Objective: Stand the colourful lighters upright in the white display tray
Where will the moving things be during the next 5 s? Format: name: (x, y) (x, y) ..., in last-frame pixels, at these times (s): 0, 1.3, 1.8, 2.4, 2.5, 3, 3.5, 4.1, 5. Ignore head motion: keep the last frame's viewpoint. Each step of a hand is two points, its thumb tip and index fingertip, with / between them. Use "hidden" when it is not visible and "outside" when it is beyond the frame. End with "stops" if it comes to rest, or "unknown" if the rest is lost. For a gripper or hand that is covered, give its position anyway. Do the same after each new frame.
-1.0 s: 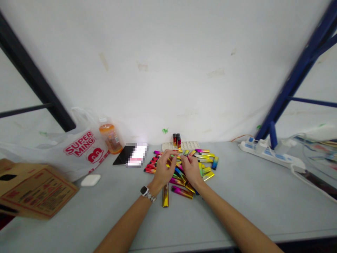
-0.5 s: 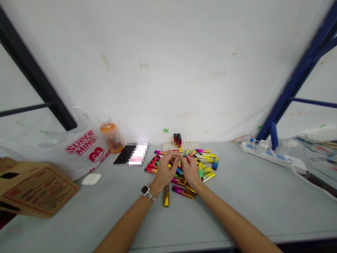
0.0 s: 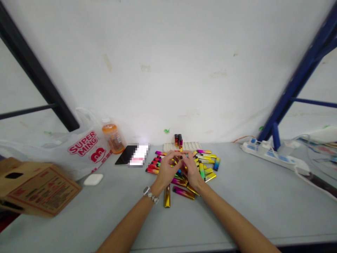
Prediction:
pink and gold lighter: (179, 157) (176, 141) stops
green and gold lighter: hidden hidden (179, 151) (179, 149) (178, 152) (175, 158) stops
left hand: (183, 159)/(183, 158) (176, 143)/(177, 140) (176, 159)/(176, 155) (183, 151)/(184, 147) (183, 153)/(183, 149) (174, 148)/(177, 156) (179, 149)/(181, 148) (178, 148)/(182, 153) (177, 151)/(179, 165)
right hand: (183, 156)/(180, 156) (187, 152)/(186, 157) (188, 152)/(188, 157) (190, 151)/(189, 157) (189, 151)/(189, 156) (190, 152)/(190, 156) (179, 163)/(181, 158) (188, 154)/(188, 161) (186, 156)/(187, 166)

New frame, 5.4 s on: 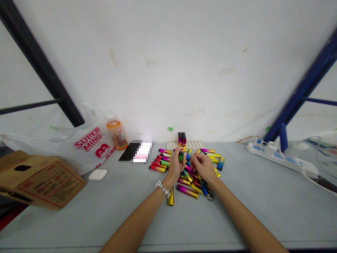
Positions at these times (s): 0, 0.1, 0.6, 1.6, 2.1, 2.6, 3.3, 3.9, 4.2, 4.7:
green and gold lighter: (181, 157) (181, 157) (181, 157) (181, 154) (182, 141) stops
left hand: (179, 147)/(183, 163) (179, 147)/(183, 163) (181, 149)/(183, 162) (181, 146)/(184, 157) (186, 138)/(185, 137) (182, 141)/(182, 138) (181, 141)/(182, 140) (179, 151)/(180, 149) (181, 149)/(182, 148) (185, 150)/(184, 151)

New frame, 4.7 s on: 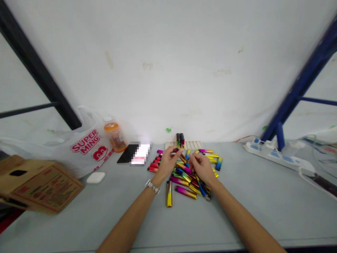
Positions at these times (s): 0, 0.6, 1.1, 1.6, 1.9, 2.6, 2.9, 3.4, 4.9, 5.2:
red and gold lighter: (177, 151) (178, 158) (176, 158) (178, 158) (177, 158) (175, 158) (175, 158) (176, 159) (170, 141) (173, 139)
left hand: (182, 151)/(182, 152) (185, 157)/(182, 162) (183, 154)/(179, 163) (183, 155)/(181, 163) (182, 154)/(180, 162) (181, 153)/(178, 162) (181, 154)/(179, 162) (181, 154)/(179, 163) (175, 140)/(174, 138) (174, 137)/(175, 134)
right hand: (189, 155)/(190, 165) (189, 156)/(190, 166) (186, 156)/(189, 167) (187, 154)/(187, 165) (187, 154)/(187, 165) (185, 159)/(188, 166) (185, 159)/(187, 167) (184, 159)/(187, 166) (177, 155)/(179, 160) (175, 151)/(176, 154)

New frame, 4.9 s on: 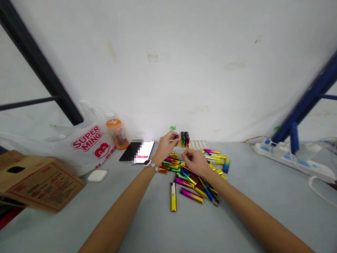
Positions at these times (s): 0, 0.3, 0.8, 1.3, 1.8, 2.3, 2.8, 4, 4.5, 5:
magenta and gold lighter: hidden hidden hidden hidden (195, 162) (195, 164) (192, 158) (184, 160) stops
left hand: (180, 139)/(180, 137) (179, 135)/(180, 133) (180, 135)/(181, 132) (179, 135)/(181, 132) (178, 135)/(181, 133) (178, 137)/(182, 134) (183, 151)/(190, 146) (193, 158)/(189, 163) (191, 157)/(185, 168) (190, 157)/(187, 167)
right hand: (183, 155)/(184, 160) (180, 151)/(181, 154) (185, 162)/(184, 155) (190, 164)/(191, 161) (189, 166)/(191, 163) (190, 167)/(191, 164) (191, 162)/(191, 160) (194, 157)/(196, 164) (192, 163)/(194, 169) (191, 165)/(194, 170)

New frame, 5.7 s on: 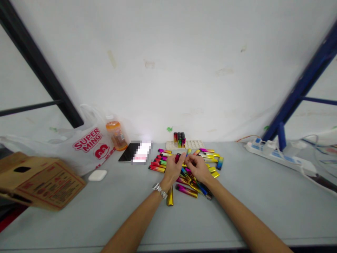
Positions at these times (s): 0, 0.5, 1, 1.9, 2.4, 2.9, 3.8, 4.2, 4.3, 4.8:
magenta and gold lighter: (177, 158) (177, 158) (177, 158) (175, 151) (174, 148) (175, 138) stops
left hand: (185, 153)/(179, 165) (183, 153)/(180, 164) (183, 153)/(181, 164) (181, 149)/(181, 151) (178, 147)/(180, 146) (175, 135)/(177, 133) (175, 137)/(177, 135) (173, 140)/(177, 133) (173, 140)/(176, 132) (192, 185)/(190, 167)
right hand: (186, 162)/(188, 166) (186, 163)/(188, 167) (186, 162)/(187, 167) (185, 163)/(186, 167) (186, 163)/(186, 166) (185, 163)/(185, 166) (185, 163)/(185, 166) (185, 162)/(185, 165) (185, 161)/(185, 164) (189, 164)/(188, 155)

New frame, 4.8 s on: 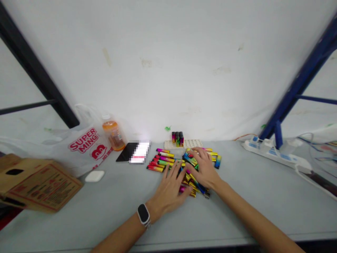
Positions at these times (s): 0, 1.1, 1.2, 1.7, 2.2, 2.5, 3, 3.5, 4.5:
blue and gold lighter: hidden hidden hidden (185, 160) (179, 157) (177, 157) (176, 159) (172, 158) (172, 159)
pile of colourful lighters: (184, 169) (185, 162) (184, 161) (183, 161) stops
left hand: (190, 185)/(188, 167) (185, 164)/(187, 158) (184, 162)/(186, 157) (176, 156)/(179, 154) (172, 153)/(173, 151) (179, 153)/(180, 152) (182, 156)/(180, 161) (177, 153)/(174, 164) (177, 154)/(176, 162)
right hand: (187, 163)/(186, 155) (187, 167)/(186, 158) (186, 163)/(185, 156) (182, 162)/(186, 160) (180, 160)/(182, 158) (177, 159)/(179, 158) (179, 161)/(182, 167) stops

